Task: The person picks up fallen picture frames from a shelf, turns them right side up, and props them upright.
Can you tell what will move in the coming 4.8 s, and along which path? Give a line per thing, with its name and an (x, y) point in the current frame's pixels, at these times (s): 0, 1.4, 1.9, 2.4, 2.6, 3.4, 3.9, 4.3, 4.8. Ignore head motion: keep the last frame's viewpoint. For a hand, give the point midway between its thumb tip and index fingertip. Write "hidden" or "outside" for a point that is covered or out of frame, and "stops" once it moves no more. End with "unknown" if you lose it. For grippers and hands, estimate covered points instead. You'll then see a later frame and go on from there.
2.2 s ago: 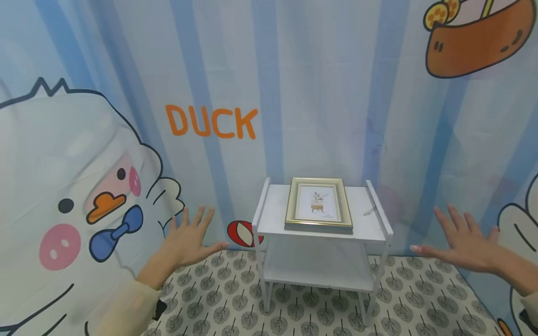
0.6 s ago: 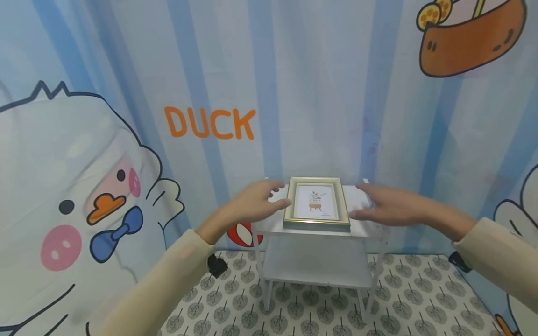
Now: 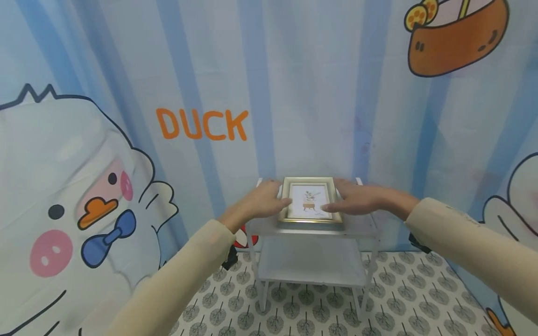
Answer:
gold picture frame with plant print: (310, 203) (309, 202) (309, 202) (310, 199) (310, 197) (310, 191) (311, 186) (311, 178) (311, 176)
left hand: (285, 193) (280, 194) (281, 191) (278, 189) (276, 186) (281, 176) (283, 176) (282, 170) (282, 171)
right hand: (318, 191) (323, 191) (325, 194) (321, 187) (322, 186) (330, 176) (332, 171) (332, 163) (333, 163)

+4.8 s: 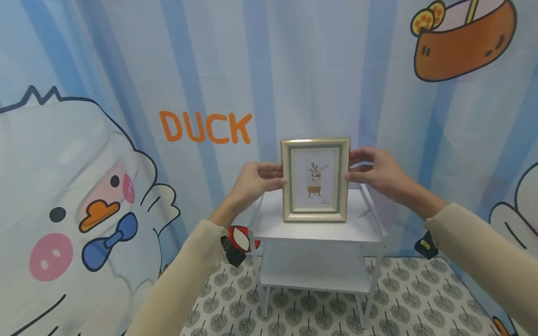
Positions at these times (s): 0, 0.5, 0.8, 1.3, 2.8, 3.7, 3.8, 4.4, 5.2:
left hand: (285, 175) (285, 178) (285, 180) (286, 178) (302, 185) (311, 189) (312, 189) stops
right hand: (337, 167) (340, 172) (340, 175) (339, 173) (325, 161) (314, 160) (314, 159) (320, 156) (300, 149)

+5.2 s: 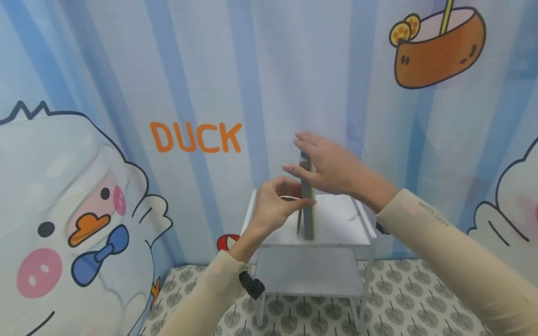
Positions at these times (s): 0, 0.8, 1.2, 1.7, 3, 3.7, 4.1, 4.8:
gold picture frame with plant print: (308, 190) (306, 190) (306, 190) (307, 190) (294, 193) stops
left hand: (305, 193) (304, 193) (299, 196) (296, 203) (272, 204) (271, 205) (270, 203) (286, 200)
right hand: (289, 156) (292, 149) (293, 150) (293, 150) (274, 165) (262, 158) (268, 153) (302, 158)

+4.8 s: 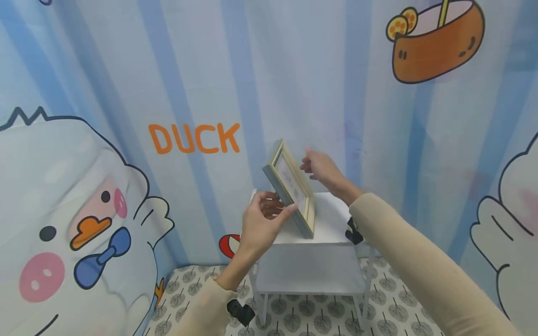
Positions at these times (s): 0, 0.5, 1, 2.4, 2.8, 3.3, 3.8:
left hand: (284, 199) (288, 199) (282, 199) (267, 190) (270, 187) stops
right hand: (301, 156) (295, 162) (300, 164) (314, 175) (320, 181) stops

